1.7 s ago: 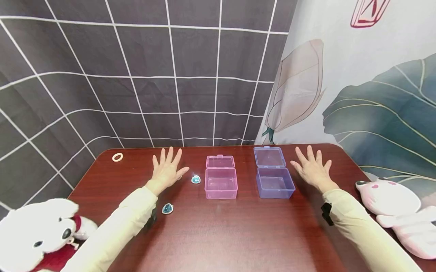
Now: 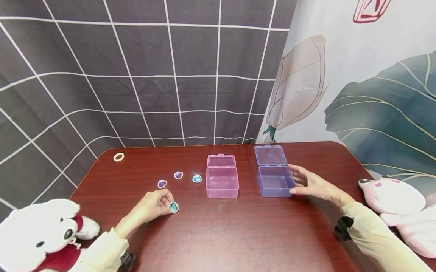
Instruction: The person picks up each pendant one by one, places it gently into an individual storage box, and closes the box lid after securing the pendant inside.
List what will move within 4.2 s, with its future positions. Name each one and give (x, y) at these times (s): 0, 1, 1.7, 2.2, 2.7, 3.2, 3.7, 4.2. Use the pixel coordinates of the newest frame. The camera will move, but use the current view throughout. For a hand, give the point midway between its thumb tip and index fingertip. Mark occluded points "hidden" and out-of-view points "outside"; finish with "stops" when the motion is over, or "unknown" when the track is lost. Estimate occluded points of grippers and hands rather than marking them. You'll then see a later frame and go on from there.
blue heart pendant: (174, 207) (261, 165) (284, 184) (283, 189) stops
blue heart pendant: (197, 179) (197, 179) (197, 179) (197, 179) (197, 179) (197, 179) (199, 179) (211, 154)
left hand: (174, 209) (262, 164) (285, 185) (284, 187) unknown

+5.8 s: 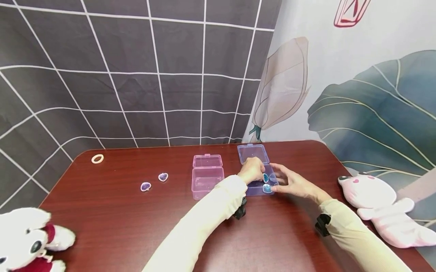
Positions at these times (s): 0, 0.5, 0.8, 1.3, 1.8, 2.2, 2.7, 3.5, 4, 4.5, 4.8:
purple heart pendant: (146, 187) (146, 187) (146, 187) (146, 187) (145, 186) (148, 185) (201, 175) (217, 189) (216, 194) stops
left hand: (266, 176) (267, 174) (240, 156) (150, 174) (149, 185) (153, 184) (202, 174) (218, 189) (219, 192) (196, 169) (165, 174)
right hand: (274, 177) (274, 177) (271, 167) (225, 180) (221, 180) stops

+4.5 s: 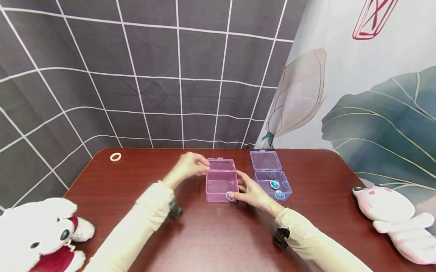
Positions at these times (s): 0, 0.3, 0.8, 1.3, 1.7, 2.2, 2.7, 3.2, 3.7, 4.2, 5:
purple heart pendant: (177, 178) (177, 178) (180, 177) (213, 173) (228, 181) (231, 183) stops
left hand: (211, 171) (181, 174) (183, 177) (215, 173) (229, 180) (231, 184) (232, 184) (231, 182) (209, 160) (212, 152) (205, 182)

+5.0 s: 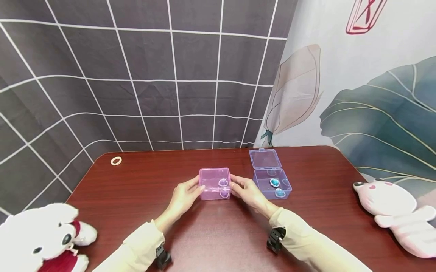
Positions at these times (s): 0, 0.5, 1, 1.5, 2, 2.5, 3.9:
blue plastic storage box: (272, 181) (272, 181) (272, 181) (272, 181) (270, 182) (267, 180) (258, 181)
left hand: (205, 182) (200, 182) (199, 169) (248, 157) (256, 156) (257, 160) (248, 181)
right hand: (232, 181) (226, 181) (250, 165) (292, 178) (287, 182) (282, 181) (276, 178)

